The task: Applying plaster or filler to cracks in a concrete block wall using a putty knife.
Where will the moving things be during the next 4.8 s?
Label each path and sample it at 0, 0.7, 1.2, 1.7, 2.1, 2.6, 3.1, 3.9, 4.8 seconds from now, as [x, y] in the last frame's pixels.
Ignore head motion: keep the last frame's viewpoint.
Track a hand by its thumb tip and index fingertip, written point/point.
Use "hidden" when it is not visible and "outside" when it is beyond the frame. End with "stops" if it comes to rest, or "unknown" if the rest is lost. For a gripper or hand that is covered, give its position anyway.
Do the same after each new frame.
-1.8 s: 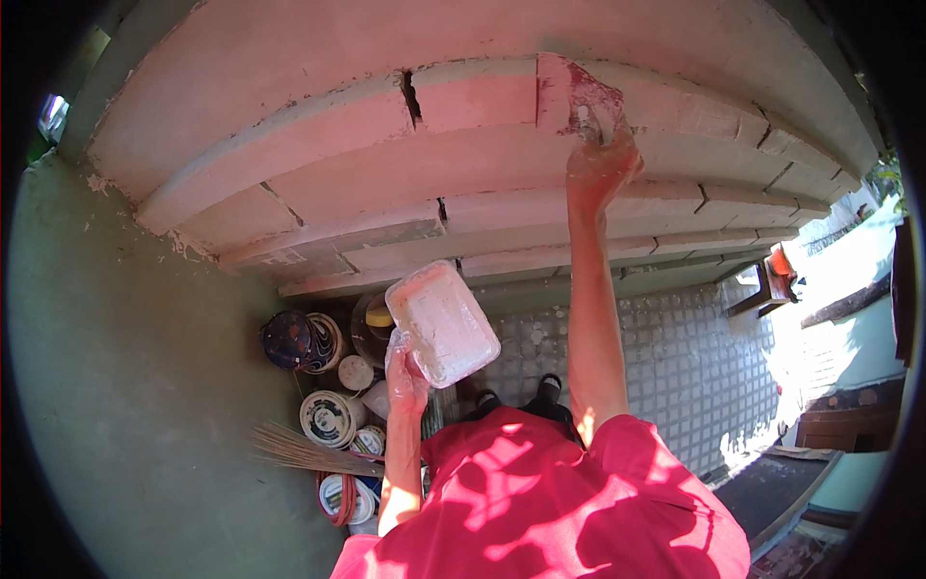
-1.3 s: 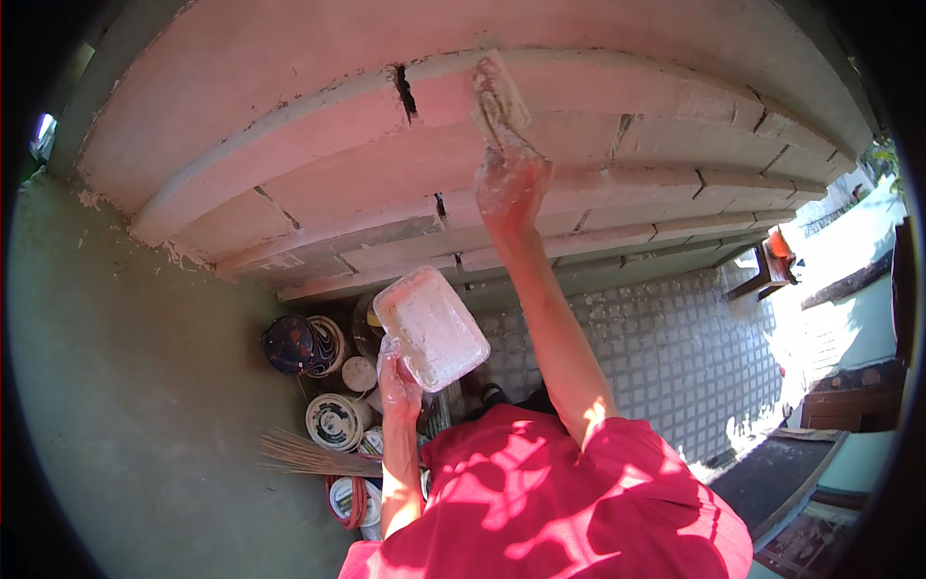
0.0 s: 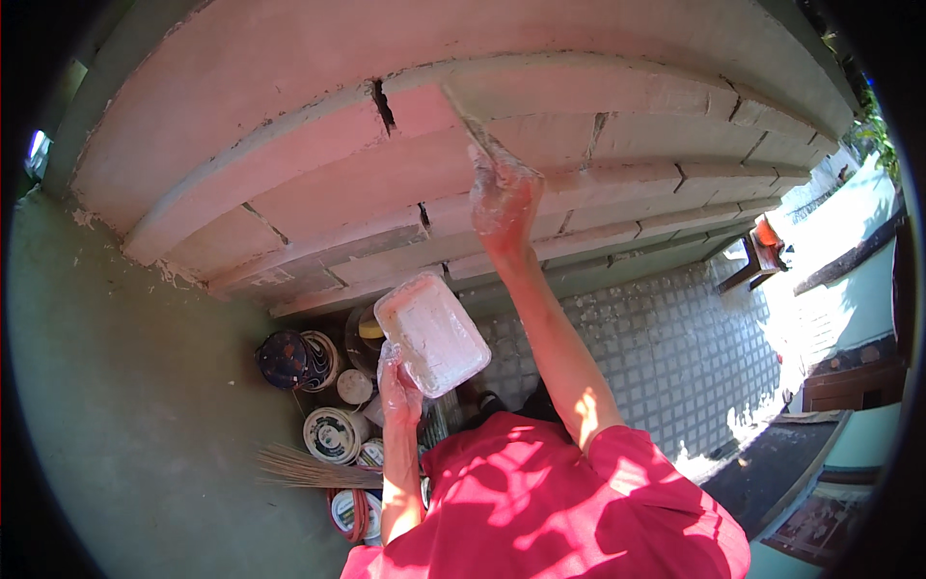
white rectangular plaster tray: [433, 333] [428, 333] [441, 323] [467, 307] [466, 330] [469, 333] [480, 326] [545, 314] [509, 321]
red plaster-covered putty knife: [475, 129] [609, 119] [414, 155] [536, 247] [493, 318] [479, 328] [487, 327] [554, 311] [571, 252]
left hand: [396, 354]/[399, 337] [390, 352]/[396, 335] [405, 343]/[407, 325] [427, 323]/[429, 308] [432, 343]/[432, 326] [435, 347]/[436, 329] [446, 343]/[445, 325] [516, 325]/[509, 315] [472, 338]/[473, 325]
right hand: [492, 157]/[488, 132] [599, 132]/[611, 99] [425, 179]/[415, 160] [546, 256]/[546, 248] [500, 316]/[504, 285] [495, 321]/[492, 292] [501, 325]/[496, 300] [556, 308]/[547, 285] [585, 256]/[581, 226]

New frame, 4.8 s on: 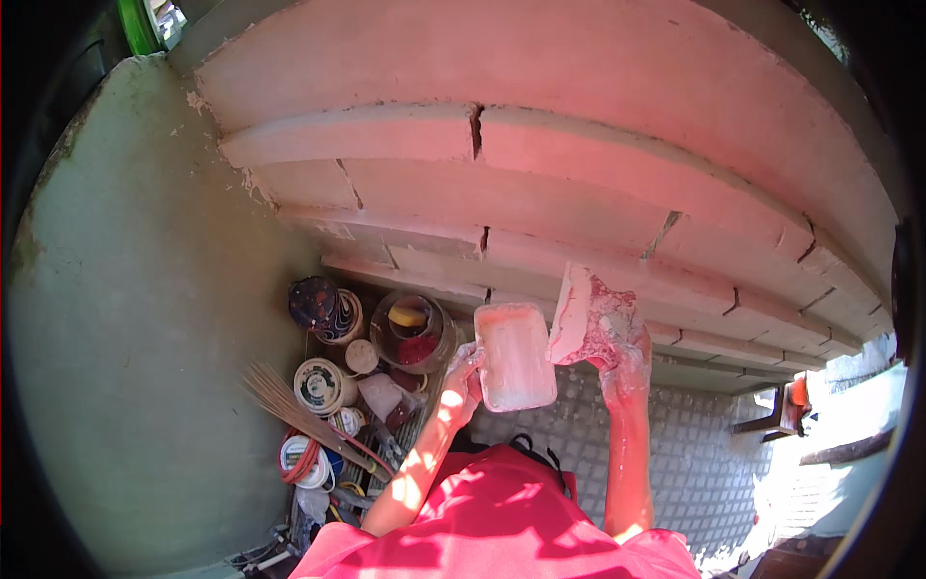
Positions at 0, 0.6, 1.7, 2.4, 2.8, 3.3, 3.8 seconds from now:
white rectangular plaster tray: [515, 356] [442, 335] [426, 334] [424, 329] stops
red plaster-covered putty knife: [593, 318] [581, 181] [610, 174] [542, 182] [538, 189] [586, 197] [642, 216]
left hand: [476, 355]/[483, 345] [405, 330]/[414, 323] [388, 331]/[398, 324] [386, 327]/[396, 316] [387, 321]/[399, 312] stops
right hand: [603, 326]/[613, 299] [566, 193]/[581, 181] [596, 204]/[604, 189] [537, 216]/[545, 190] [525, 217]/[534, 200] [572, 229]/[580, 205] [613, 228]/[626, 213]

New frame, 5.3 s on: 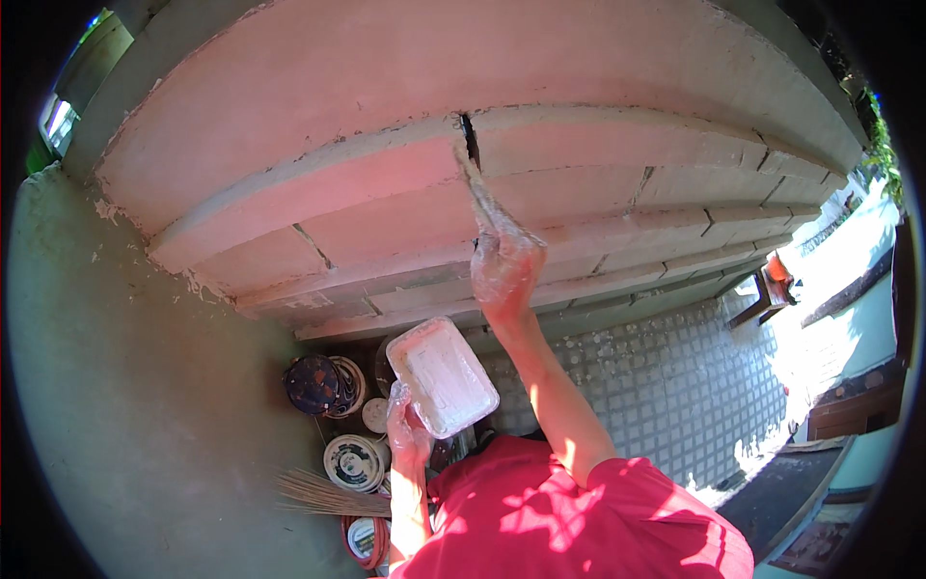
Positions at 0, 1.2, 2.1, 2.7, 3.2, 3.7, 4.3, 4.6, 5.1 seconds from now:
red plaster-covered putty knife: [476, 188] [449, 158] [595, 196] [595, 191] [578, 195] [559, 212] [606, 180] [632, 205] [479, 214]
right hand: [481, 221]/[479, 196] [426, 203]/[440, 159] [581, 204]/[586, 191] [570, 220]/[578, 203] [567, 224]/[575, 205] [567, 231]/[558, 211] [610, 190]/[604, 170] [630, 221]/[632, 205] [485, 255]/[482, 218]

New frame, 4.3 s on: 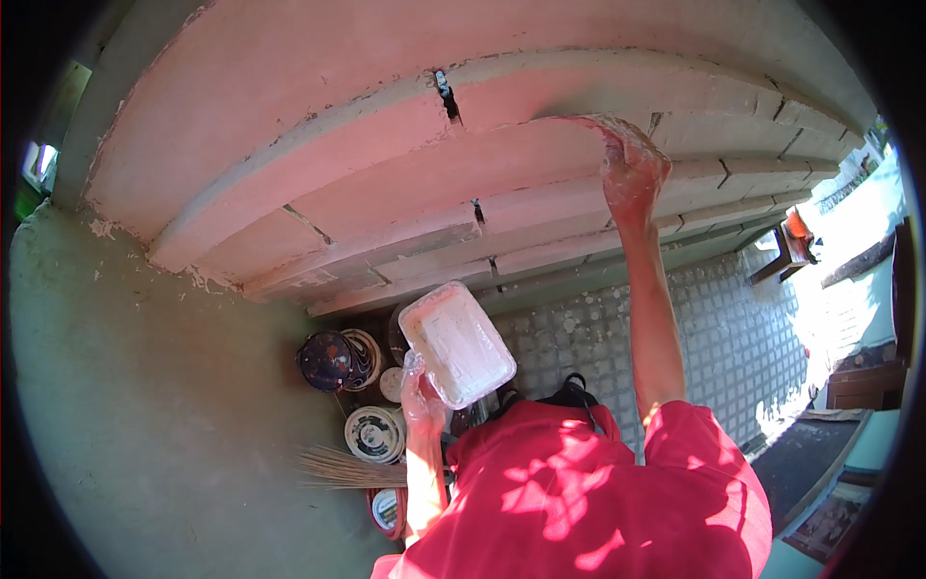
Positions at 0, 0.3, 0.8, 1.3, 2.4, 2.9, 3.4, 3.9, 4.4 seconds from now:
white rectangular plaster tray: [457, 345] [457, 344] [441, 354] [436, 355] [442, 345] [442, 348] [451, 340] [462, 340] [483, 311]
red plaster-covered putty knife: [605, 129] [637, 155] [469, 175] [546, 149] [480, 169] [471, 171] [470, 141] [483, 161] [515, 290]
left hand: [415, 363]/[423, 345] [414, 363]/[423, 345] [399, 375]/[408, 358] [394, 377]/[403, 360] [403, 365]/[409, 347] [399, 368]/[408, 352] [410, 360]/[421, 342] [421, 356]/[427, 339] [445, 327]/[447, 312]
right hand: [611, 140]/[601, 118] [635, 173]/[637, 155] [480, 217]/[472, 179] [535, 182]/[536, 146] [488, 211]/[477, 170] [488, 205]/[476, 165] [480, 184]/[470, 139] [489, 189]/[483, 160] [521, 295]/[525, 273]

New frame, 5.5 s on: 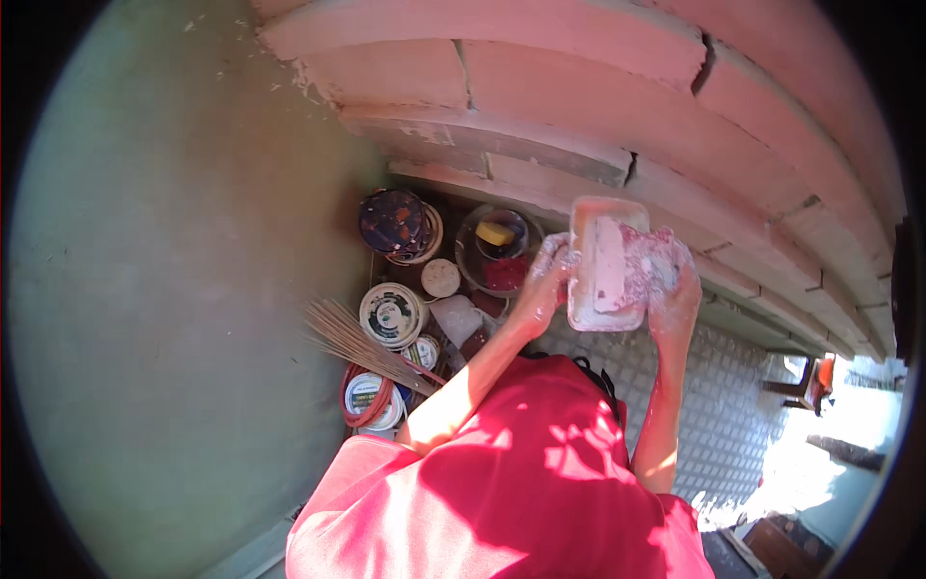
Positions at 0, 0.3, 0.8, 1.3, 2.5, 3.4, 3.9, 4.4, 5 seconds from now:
white rectangular plaster tray: [606, 263] [598, 267] [595, 269] [588, 275] [584, 282] [585, 288] [589, 294] [584, 293] [581, 299]
red plaster-covered putty knife: [634, 266] [617, 270] [610, 274] [613, 281] [623, 286] [618, 293] [596, 299] [633, 297] [612, 298]
left hand: [568, 255]/[572, 244] [564, 261]/[568, 247] [560, 262]/[565, 247] [554, 270]/[560, 254] [549, 275]/[554, 260] [550, 281]/[556, 266] [555, 286]/[561, 269] [546, 293]/[552, 270] [548, 296]/[554, 274]
right hand: [649, 264]/[660, 231] [631, 273]/[646, 245] [630, 282]/[641, 259] [627, 294]/[641, 268] [638, 292]/[655, 267] [632, 300]/[644, 283] [617, 310]/[625, 279] [647, 312]/[661, 288] [630, 311]/[637, 280]

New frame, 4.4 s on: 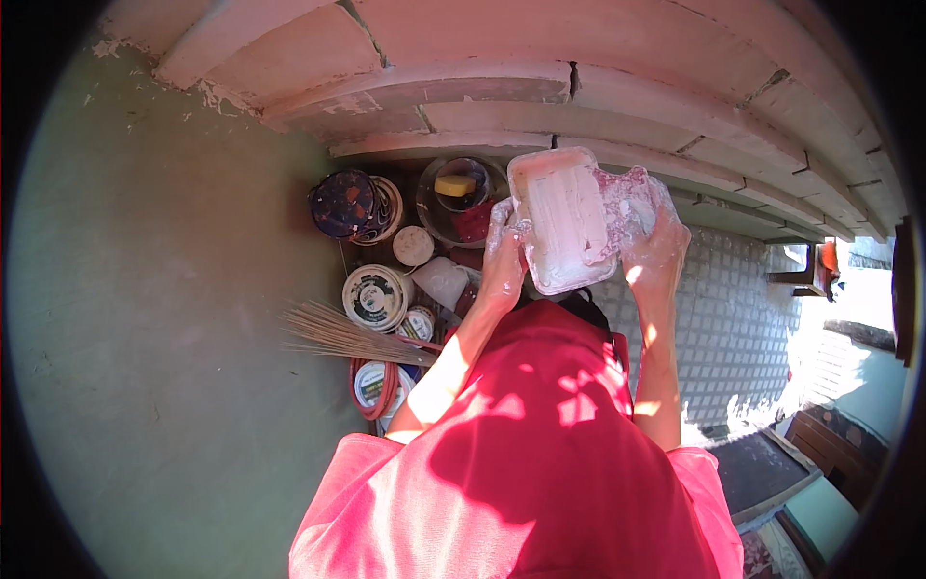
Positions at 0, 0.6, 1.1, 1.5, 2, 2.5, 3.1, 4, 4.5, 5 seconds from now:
white rectangular plaster tray: [561, 220] [560, 227] [568, 232] [542, 213] [507, 206] [484, 216] [458, 217] [470, 216] [463, 219] [454, 224]
red plaster-covered putty knife: [615, 213] [593, 219] [585, 225] [597, 200] [629, 102] outside outside outside outside outside
left hand: [520, 229]/[521, 203] [523, 231]/[526, 208] [527, 228]/[532, 209] [501, 216]/[509, 202] [463, 214]/[473, 202] [441, 226]/[451, 215] [414, 228]/[426, 217] [425, 225]/[440, 215] [419, 230]/[433, 218] [411, 238]/[423, 224]
right hand: [634, 226]/[644, 198] [616, 228]/[616, 194] [609, 223]/[614, 193] [614, 213]/[621, 185] [639, 116]/[644, 101] [614, 9]/outside [437, 7]/[449, 3] [467, 15]/outside [451, 5]/outside [510, 13]/outside

